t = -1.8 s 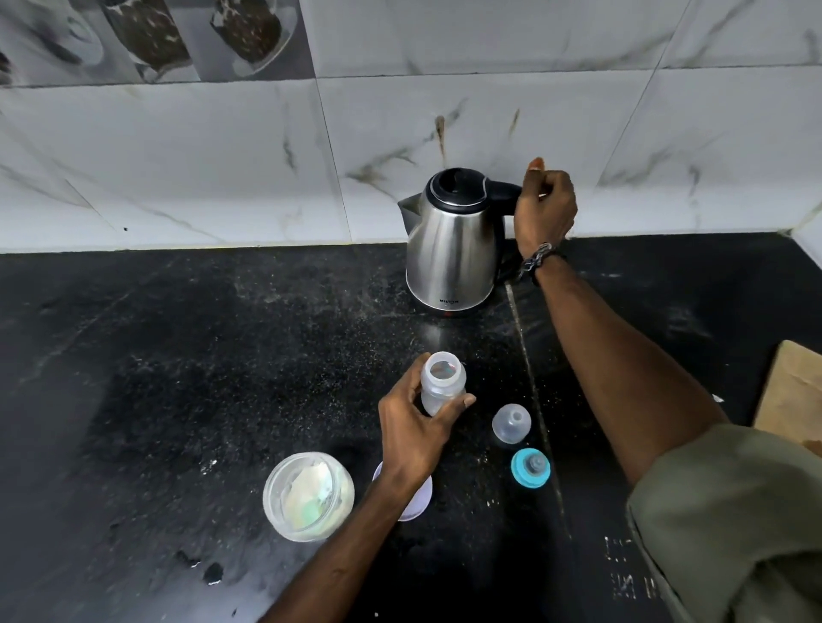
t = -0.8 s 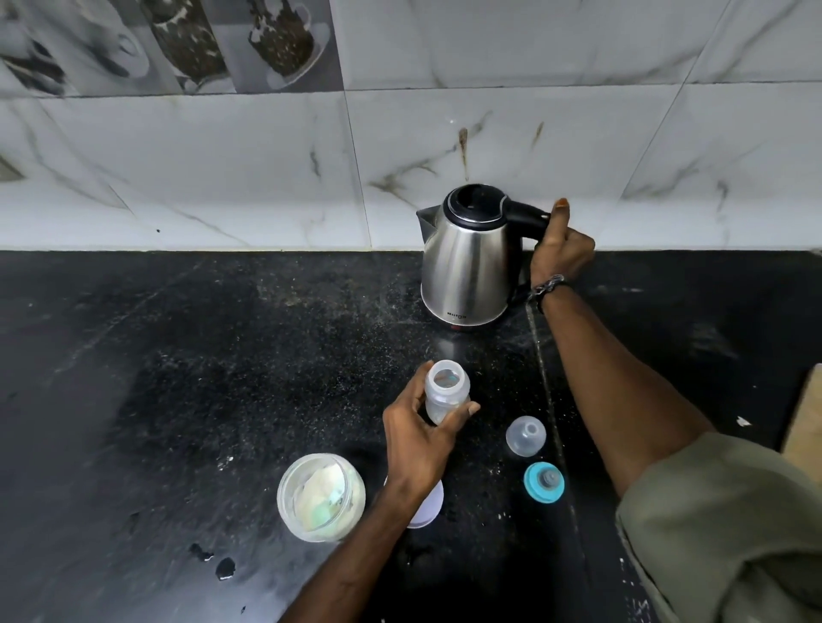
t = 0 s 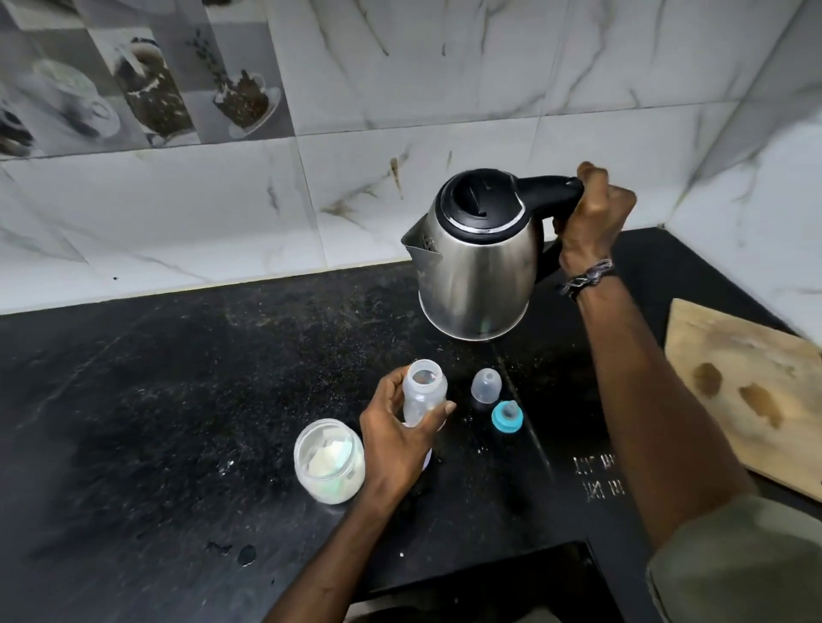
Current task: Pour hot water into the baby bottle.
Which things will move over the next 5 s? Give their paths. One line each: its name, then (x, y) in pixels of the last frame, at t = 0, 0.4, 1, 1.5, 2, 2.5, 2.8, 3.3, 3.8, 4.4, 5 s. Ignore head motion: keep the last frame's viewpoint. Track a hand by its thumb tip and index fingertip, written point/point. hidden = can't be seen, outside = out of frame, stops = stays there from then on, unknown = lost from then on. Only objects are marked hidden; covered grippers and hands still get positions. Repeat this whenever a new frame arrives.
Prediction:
steel electric kettle: (479, 254) (514, 310) (535, 313) (539, 301) (534, 300) (531, 296) (532, 294) (530, 290) stops
clear plastic baby bottle: (423, 396) (422, 421) (440, 396) (440, 386) stops
left hand: (448, 405)/(418, 373) (447, 434)/(423, 396) (465, 406)/(439, 368) (465, 394)/(436, 357) stops
right hand: (574, 166)/(585, 210) (615, 194)/(644, 227) (586, 188)/(620, 219) (571, 171)/(607, 203) (558, 174)/(597, 201) (551, 171)/(590, 197) (549, 166)/(589, 195) (539, 163)/(574, 195) (533, 165)/(567, 196) stops

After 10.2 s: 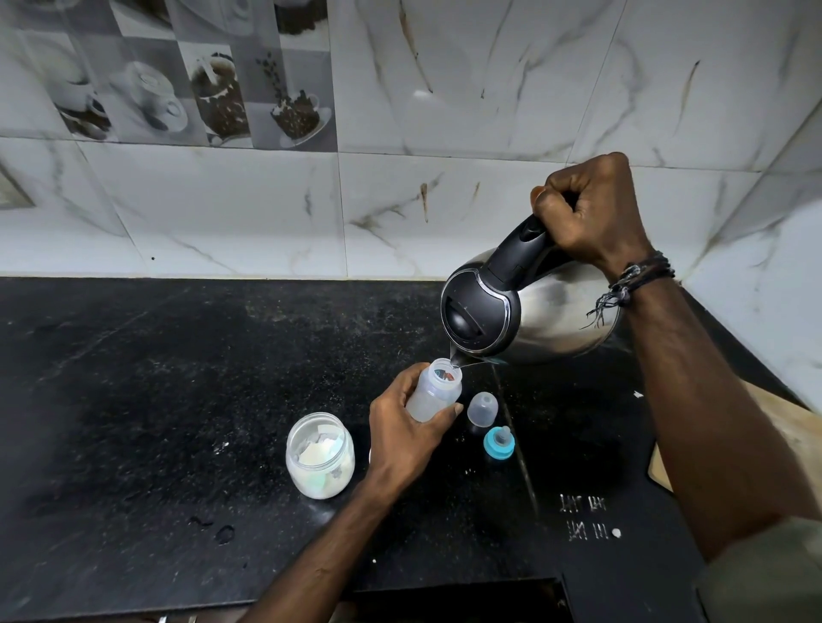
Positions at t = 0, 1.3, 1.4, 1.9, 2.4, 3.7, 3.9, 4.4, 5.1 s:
steel electric kettle: (525, 303) (530, 309) (530, 309) (529, 312) (531, 316) (535, 337) (532, 341) (491, 350) (475, 290)
clear plastic baby bottle: (434, 393) (436, 397) (434, 398) (432, 401) (433, 402) (431, 405) (427, 403) (407, 403) (415, 387)
left hand: (456, 404)/(433, 365) (457, 409)/(433, 371) (457, 409)/(433, 371) (458, 411)/(431, 371) (459, 413)/(435, 374) (454, 418)/(432, 377) (451, 411)/(427, 372) (431, 411)/(407, 375) (439, 395)/(419, 362)
right hand: (538, 188)/(575, 213) (544, 192)/(575, 223) (543, 192)/(576, 222) (542, 191)/(577, 222) (546, 192)/(584, 221) (577, 221)/(609, 253) (587, 228)/(614, 265) (601, 273)/(606, 308) (571, 243)/(556, 270)

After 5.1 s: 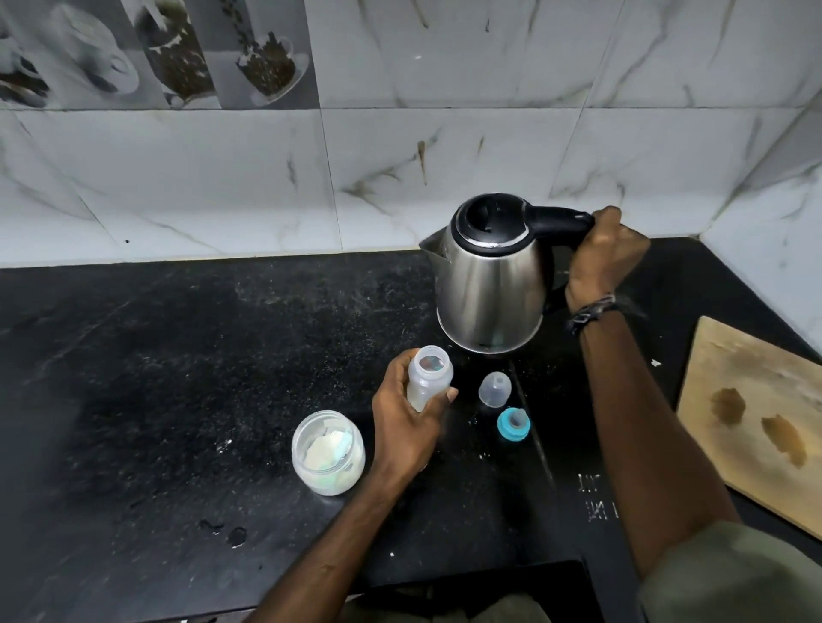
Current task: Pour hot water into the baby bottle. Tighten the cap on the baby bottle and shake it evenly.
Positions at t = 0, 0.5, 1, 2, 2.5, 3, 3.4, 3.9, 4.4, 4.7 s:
steel electric kettle: (492, 274) (440, 228) (426, 249) stops
clear plastic baby bottle: (428, 382) (439, 361) (436, 358) (441, 386) (448, 446) (456, 444) (451, 437) (456, 425) (452, 418) (449, 417)
turquoise screw ring with nipple: (514, 424) (514, 424) (514, 424) (514, 424) (515, 423) (513, 420) (508, 379) (466, 397) (465, 392) (463, 389)
left hand: (454, 389)/(430, 354) (457, 368)/(437, 337) (453, 362)/(430, 337) (464, 396)/(441, 360) (472, 462)/(449, 418) (478, 460)/(453, 418) (479, 449)/(451, 411) (479, 431)/(467, 389) (471, 426)/(472, 384) (466, 424)/(465, 379)
right hand: (597, 211)/(582, 244) (517, 184)/(508, 206) (489, 207)/(481, 226) (530, 292)/(524, 312) (487, 435)/(526, 425) (494, 427)/(520, 419) (499, 397)/(510, 363) (473, 422)/(454, 362) (453, 413)/(457, 358) (441, 418)/(465, 361)

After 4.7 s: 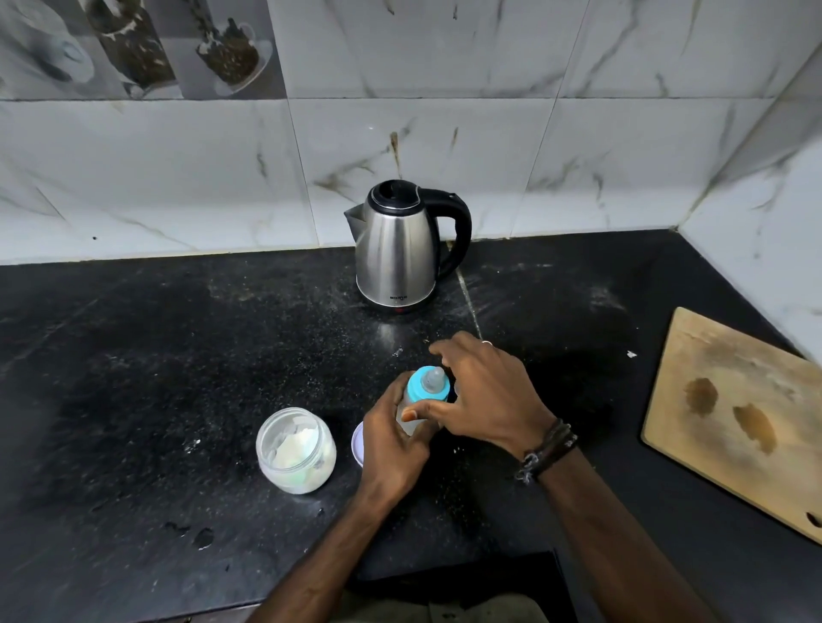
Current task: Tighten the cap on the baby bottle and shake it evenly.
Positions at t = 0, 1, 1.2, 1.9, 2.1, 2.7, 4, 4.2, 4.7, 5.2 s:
clear plastic baby bottle: (415, 412) (411, 416) (415, 420) (413, 415) (413, 415) (408, 412) (403, 406) (400, 406) (398, 409) (406, 410)
turquoise screw ring with nipple: (429, 384) (425, 391) (430, 398) (425, 390) (427, 388) (418, 380) (411, 376) (406, 376) (404, 379) (415, 379)
clear dome bottle cap: (467, 385) (467, 385) (467, 385) (467, 385) (467, 385) (467, 385) (467, 385) (467, 385) (472, 380) (454, 329)
left hand: (434, 419)/(430, 374) (440, 419)/(423, 380) (440, 422)/(420, 384) (441, 415)/(421, 377) (439, 421)/(426, 378) (428, 417)/(417, 372) (422, 408)/(405, 369) (429, 405)/(399, 366) (427, 408)/(399, 368) (437, 408)/(406, 363)
right hand: (402, 413)/(432, 355) (427, 415)/(409, 367) (442, 408)/(406, 382) (434, 419)/(407, 364) (403, 406)/(447, 376) (394, 404)/(457, 387) (407, 386)/(442, 332) (456, 373)/(486, 335) (465, 393)/(479, 368) (458, 334)/(459, 309)

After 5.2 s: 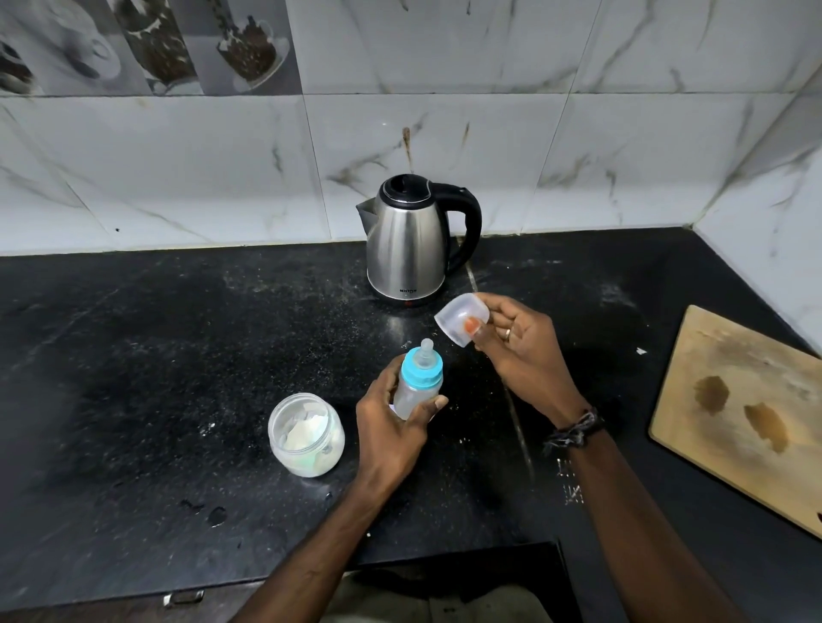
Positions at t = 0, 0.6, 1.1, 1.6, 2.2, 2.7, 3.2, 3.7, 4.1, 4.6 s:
clear plastic baby bottle: (414, 397) (417, 395) (416, 403) (411, 395) (413, 392) (437, 387) (468, 381) (477, 371) (461, 396) (461, 393)
turquoise screw ring with nipple: (423, 367) (425, 368) (422, 379) (414, 367) (425, 361) (461, 348) (500, 334) (513, 332) (483, 349) (484, 345)
clear dome bottle cap: (461, 319) (431, 350) (426, 363) (415, 350) (428, 343) (470, 329) (510, 318) (525, 321) (491, 329) (491, 327)
left hand: (444, 396)/(414, 352) (446, 391)/(417, 351) (441, 395)/(418, 361) (423, 391)/(409, 356) (431, 387)/(410, 346) (460, 429)/(405, 342) (421, 448)/(428, 428) (418, 451)/(422, 438) (411, 449)/(416, 436) (406, 449)/(419, 440)
right hand: (465, 323)/(467, 299) (441, 362)/(421, 311) (440, 373)/(402, 336) (411, 368)/(395, 309) (408, 377)/(432, 334) (442, 377)/(446, 355) (490, 352)/(476, 348) (499, 352)/(481, 348) (472, 370)/(472, 357) (480, 355)/(472, 353)

